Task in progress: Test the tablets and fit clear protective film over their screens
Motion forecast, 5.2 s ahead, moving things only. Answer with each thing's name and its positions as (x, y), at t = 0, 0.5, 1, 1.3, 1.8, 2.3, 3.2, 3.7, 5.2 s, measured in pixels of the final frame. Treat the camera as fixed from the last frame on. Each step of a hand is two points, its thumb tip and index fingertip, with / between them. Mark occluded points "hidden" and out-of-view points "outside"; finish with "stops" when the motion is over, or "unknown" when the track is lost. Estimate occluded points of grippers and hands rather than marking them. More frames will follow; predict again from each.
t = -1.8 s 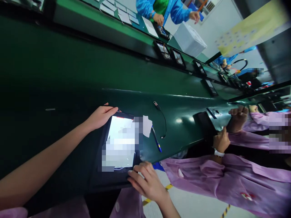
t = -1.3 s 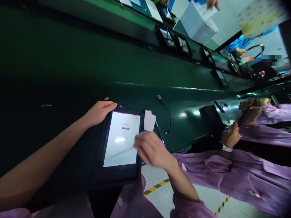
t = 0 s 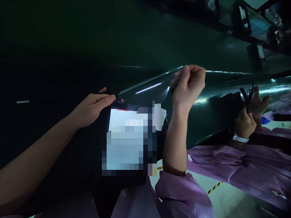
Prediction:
black tablet with lit screen: (127, 139) (127, 140) (129, 142) (129, 143) (129, 141) (124, 148) (123, 150) (124, 148) (116, 158)
clear protective film: (149, 90) (141, 89) (142, 89) (142, 88) (144, 85) (143, 84) (141, 89) stops
left hand: (113, 96)/(122, 103) (113, 102)/(122, 105) (114, 104)/(124, 101) (114, 106)/(119, 101) (116, 103)/(120, 97) (114, 103)/(123, 101) (115, 103)/(124, 101) (118, 104)/(126, 104) (114, 105)/(121, 103)
right hand: (189, 67)/(182, 71) (167, 61)/(162, 66) (168, 60)/(161, 65) (170, 61)/(164, 64) (170, 60)/(164, 65) (170, 60)/(164, 67) (167, 62)/(163, 68) stops

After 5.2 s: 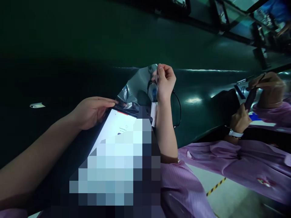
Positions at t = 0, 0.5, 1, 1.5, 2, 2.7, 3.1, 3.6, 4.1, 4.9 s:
black tablet with lit screen: (117, 155) (116, 155) (120, 148) (124, 141) (124, 145) (123, 147) (119, 154) (122, 157) (124, 159) (128, 156)
clear protective film: (139, 90) (138, 91) (139, 86) (139, 82) (139, 87) (139, 86) (137, 88) stops

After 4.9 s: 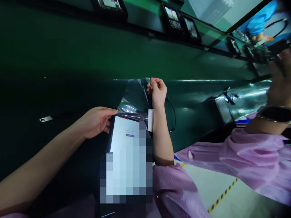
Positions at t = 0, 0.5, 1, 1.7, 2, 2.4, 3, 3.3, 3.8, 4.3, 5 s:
black tablet with lit screen: (127, 158) (127, 156) (124, 153) (117, 159) (116, 159) (120, 156) (125, 152) (126, 152) (127, 154) (122, 146) (114, 147)
clear protective film: (136, 98) (136, 98) (137, 100) (136, 100) (136, 100) (136, 98) (135, 97) (136, 96) (136, 97) (136, 97) (131, 106)
left hand: (119, 114)/(124, 115) (120, 114)/(125, 115) (118, 114)/(123, 114) (117, 113)/(122, 112) (117, 112)/(123, 111) (117, 110)/(124, 108) (114, 107)/(122, 103) (114, 107)/(121, 102) (114, 107)/(119, 104) (115, 108)/(118, 105) (112, 107)/(116, 113)
right hand: (152, 77)/(151, 81) (152, 77)/(151, 81) (152, 77)/(151, 81) (153, 77)/(152, 81) (153, 77)/(152, 81) (152, 77)/(151, 81) (152, 78)/(151, 81) (151, 78)/(151, 82) (151, 76)/(150, 81) (156, 77)/(156, 81) (165, 104)/(161, 108)

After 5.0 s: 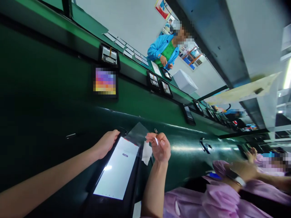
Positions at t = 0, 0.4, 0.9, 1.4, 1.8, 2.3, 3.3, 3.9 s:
black tablet with lit screen: (117, 168) (117, 168) (116, 169) (117, 168) (116, 168) (117, 168) (119, 173) (123, 167)
clear protective film: (138, 136) (133, 148) (128, 163) (127, 166) (130, 161) (133, 162) (120, 171) (123, 166)
right hand: (161, 140)/(158, 143) (162, 138)/(158, 140) (134, 139)/(130, 135) (149, 185)/(145, 186) (161, 184)/(157, 184) (170, 186)/(165, 186) (152, 161)/(149, 157) (126, 197)/(137, 173)

